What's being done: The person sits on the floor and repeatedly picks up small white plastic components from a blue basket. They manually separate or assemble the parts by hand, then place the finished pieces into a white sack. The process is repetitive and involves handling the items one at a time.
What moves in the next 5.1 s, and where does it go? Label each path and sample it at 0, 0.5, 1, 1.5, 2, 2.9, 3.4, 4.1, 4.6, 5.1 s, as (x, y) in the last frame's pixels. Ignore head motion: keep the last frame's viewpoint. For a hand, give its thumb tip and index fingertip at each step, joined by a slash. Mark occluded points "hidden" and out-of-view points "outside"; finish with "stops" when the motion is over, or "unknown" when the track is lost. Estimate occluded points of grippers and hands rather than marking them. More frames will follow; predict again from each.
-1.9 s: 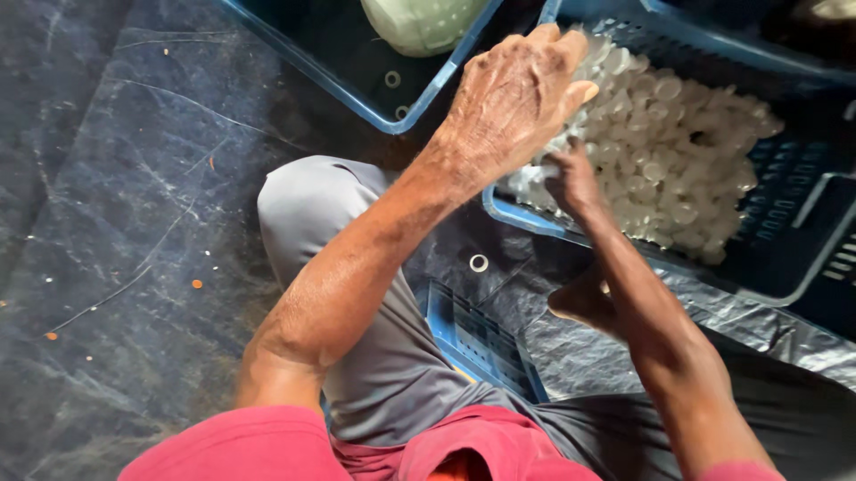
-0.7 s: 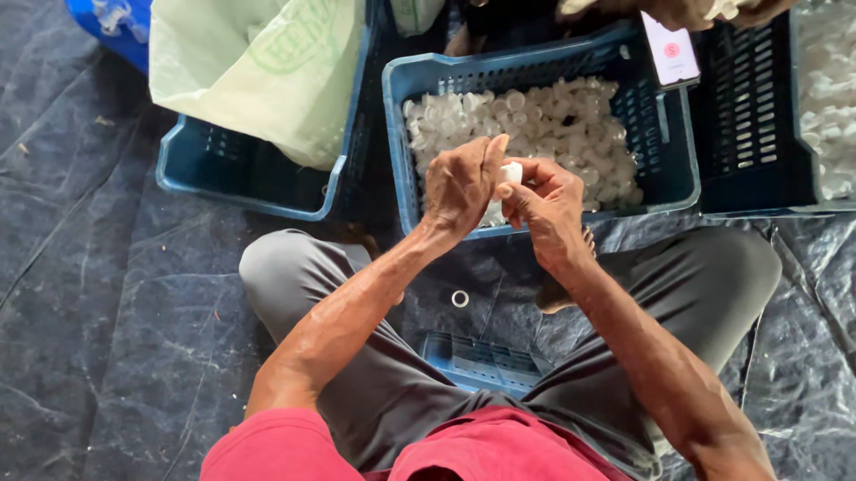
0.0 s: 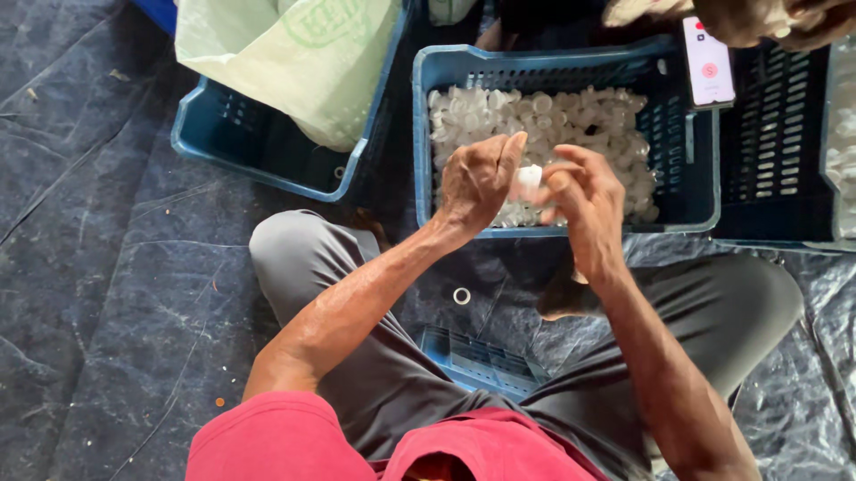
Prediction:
white plastic component: (527, 179) (519, 194) (495, 185) (615, 170) hidden hidden hidden hidden hidden hidden
white plastic component: hidden hidden hidden hidden hidden hidden (493, 183) (472, 181) (450, 169) (449, 168)
white plastic rings: hidden hidden (545, 211) (596, 210) (640, 209) (562, 216) (515, 220) (485, 226) (479, 203) (485, 217)
left hand: (518, 138)/(507, 166) (516, 155)/(499, 177) (491, 145)/(483, 172) (483, 172)/(477, 155) (457, 116)/(462, 127) (358, 56)/(384, 72) (468, 171)/(483, 166) (471, 137)/(456, 160) (444, 113)/(445, 151) (441, 122)/(430, 150)
right hand: (554, 182)/(559, 155) (560, 165)/(518, 196) (565, 188)/(546, 188) (646, 196)/(646, 174) (635, 178)/(635, 163) (464, 177)/(468, 165) (506, 176)/(500, 174) (482, 172)/(468, 183) (449, 182)/(460, 146) (471, 181)/(479, 153)

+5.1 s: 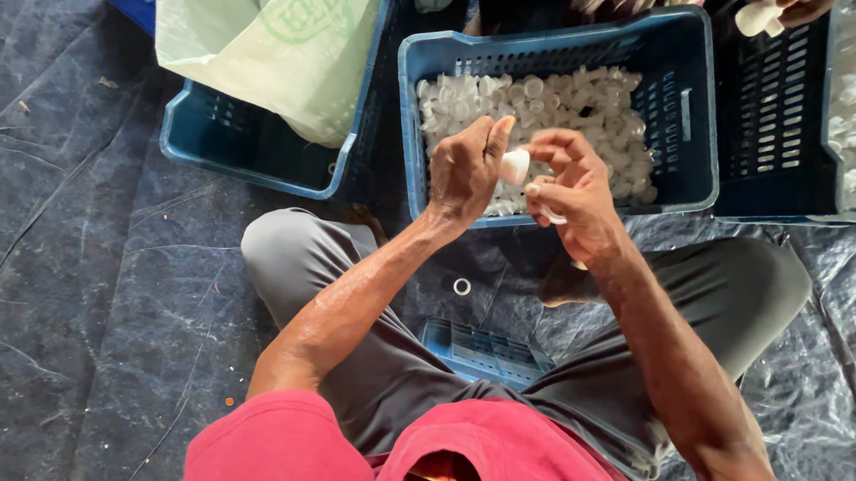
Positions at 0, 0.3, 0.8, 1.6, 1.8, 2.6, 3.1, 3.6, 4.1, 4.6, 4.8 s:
white plastic component: (514, 166) (520, 178) (520, 176) (508, 170) (508, 172) (761, 104) outside hidden hidden hidden hidden
white plastic rings: (550, 211) (547, 219) (550, 217) (554, 203) (536, 215) (750, 155) hidden hidden hidden hidden (510, 196)
left hand: (509, 122)/(494, 149) (521, 136)/(500, 156) (521, 137)/(497, 159) (501, 127)/(490, 154) (503, 139)/(491, 155) (498, 122)/(495, 121) (452, 116)/(448, 114) (426, 87)/(426, 97) (373, 42)/(390, 55) (433, 114)/(436, 116) (476, 153)/(473, 160)
right hand: (537, 178)/(541, 149) (531, 161)/(520, 168) (539, 160)/(520, 171) (566, 150)/(542, 166) (564, 160)/(517, 173) (809, 111)/(773, 115) (853, 145)/(822, 137) (589, 132)/(592, 155) (474, 162)/(471, 156) (509, 153)/(500, 147) (497, 163)/(499, 162)

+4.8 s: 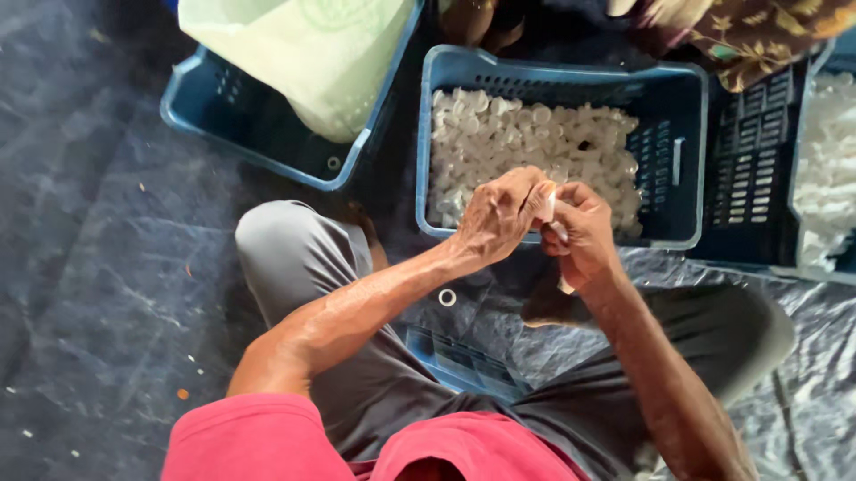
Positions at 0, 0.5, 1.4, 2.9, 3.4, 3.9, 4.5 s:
white plastic component: (544, 202) (544, 208) (537, 192) (540, 208) (541, 202) (504, 182) (523, 223)
white plastic rings: (558, 230) (550, 234) (574, 220) (555, 241) (561, 250) (576, 226) hidden
left hand: (546, 185)/(536, 191) (556, 185)/(535, 190) (539, 161)/(519, 176) (551, 179)/(527, 187) (547, 177)/(525, 185) (500, 165)/(510, 140) (535, 193)/(532, 188)
right hand: (550, 196)/(550, 195) (562, 190)/(544, 208) (545, 215)/(554, 187) (552, 189)/(537, 209) (548, 206)/(539, 197) (573, 203)/(560, 190) (527, 224)/(524, 230)

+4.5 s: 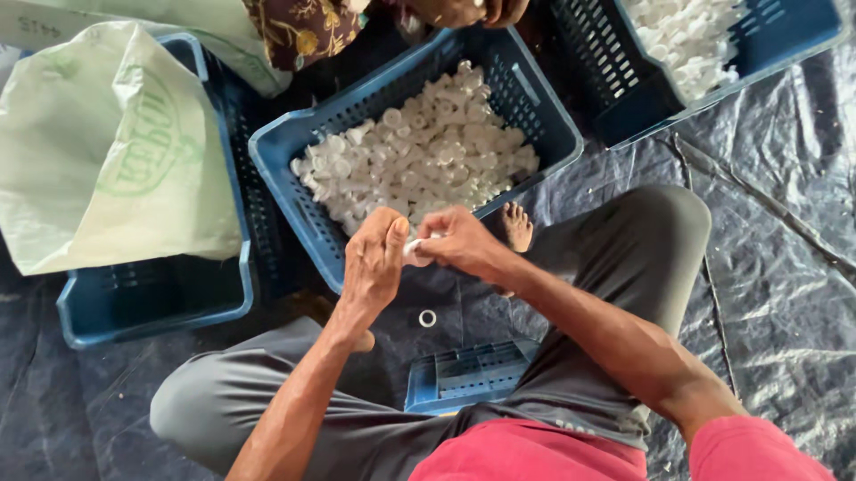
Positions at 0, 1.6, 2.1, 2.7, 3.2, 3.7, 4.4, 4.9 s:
white plastic component: hidden hidden hidden (366, 177) (328, 178) (322, 148) (305, 149) (294, 150)
white plastic component: hidden hidden hidden (371, 203) (401, 187) (377, 211) (352, 202) (353, 207)
left hand: (400, 223)/(398, 217) (264, 221)/(264, 225) (160, 176)/(165, 186) (267, 195)/(271, 202) (325, 191)/(328, 174) (330, 170)/(310, 164) (322, 169)/(301, 160) (311, 171)/(295, 163)

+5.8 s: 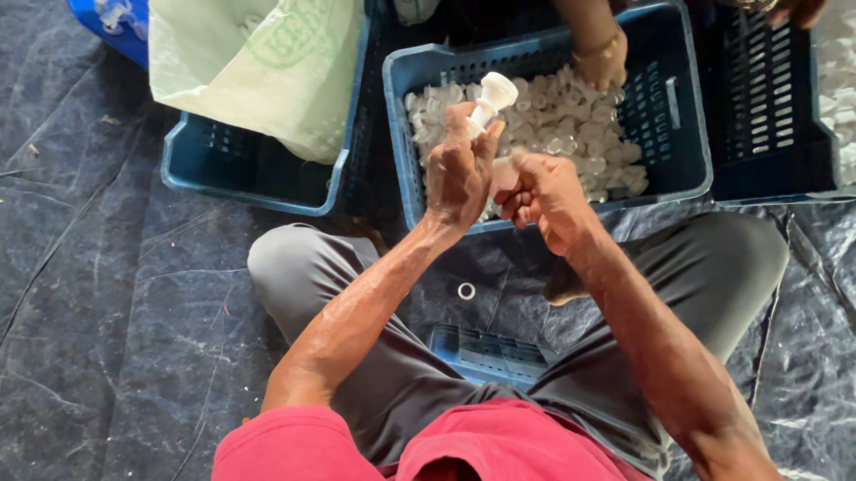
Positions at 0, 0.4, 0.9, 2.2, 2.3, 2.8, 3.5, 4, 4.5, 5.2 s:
white plastic component: (491, 102) (487, 105) (518, 166) (514, 167) (509, 163) (502, 157) (514, 172) (482, 169) hidden hidden
white plastic component: (504, 174) (488, 172) (496, 216) (488, 217) (485, 213) (481, 209) (487, 220) (479, 208) hidden hidden
white plastic rings: hidden (560, 157) (542, 189) (556, 208) (561, 210) (553, 206) (539, 203) (564, 187) (639, 199) (810, 173)
left hand: (494, 125)/(475, 108) (481, 123)/(474, 119) (510, 180)/(494, 171) (499, 189)/(485, 178) (495, 186)/(483, 173) (492, 181)/(479, 168) (499, 195)/(489, 180) (474, 177)/(475, 179) (566, 170)/(566, 176) (525, 146)/(524, 144)
right hand: (515, 153)/(498, 163) (571, 142)/(561, 131) (537, 143)/(514, 157) (531, 157)/(529, 138) (536, 167)/(536, 134) (542, 159)/(515, 148) (538, 149)/(508, 159) (572, 144)/(555, 162) (649, 150)/(632, 173) outside/(828, 126)

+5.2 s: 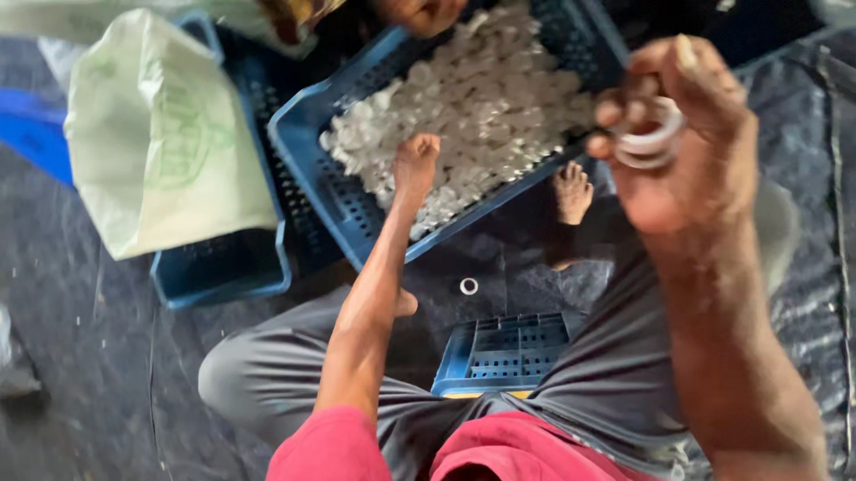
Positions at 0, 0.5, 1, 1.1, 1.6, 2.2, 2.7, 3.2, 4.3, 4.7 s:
white plastic rings: (647, 134) (593, 120) (556, 130) (536, 147) (465, 204) (406, 252) hidden hidden hidden (440, 245)
handful of white plastic components: hidden hidden (428, 158) (405, 159) (364, 205) (362, 216) (384, 227) (396, 242) (389, 236) (390, 238)
left hand: (444, 139)/(445, 136) (508, 157)/(517, 138) (428, 158)/(421, 139) (401, 160)/(397, 144) (337, 204)/(340, 195) (380, 234)/(372, 214) (369, 250)/(359, 255) (391, 264)/(378, 264) (370, 254)/(361, 259) (373, 257)/(361, 257)
right hand: (680, 51)/(646, 66) (595, 56)/(591, 74) (545, 70)/(546, 82) (511, 91)/(515, 93) (376, 219)/(371, 199) (373, 211)/(368, 224) (386, 208)/(396, 217) (403, 244)/(393, 223) (391, 220)/(401, 212) (392, 217)/(401, 223)

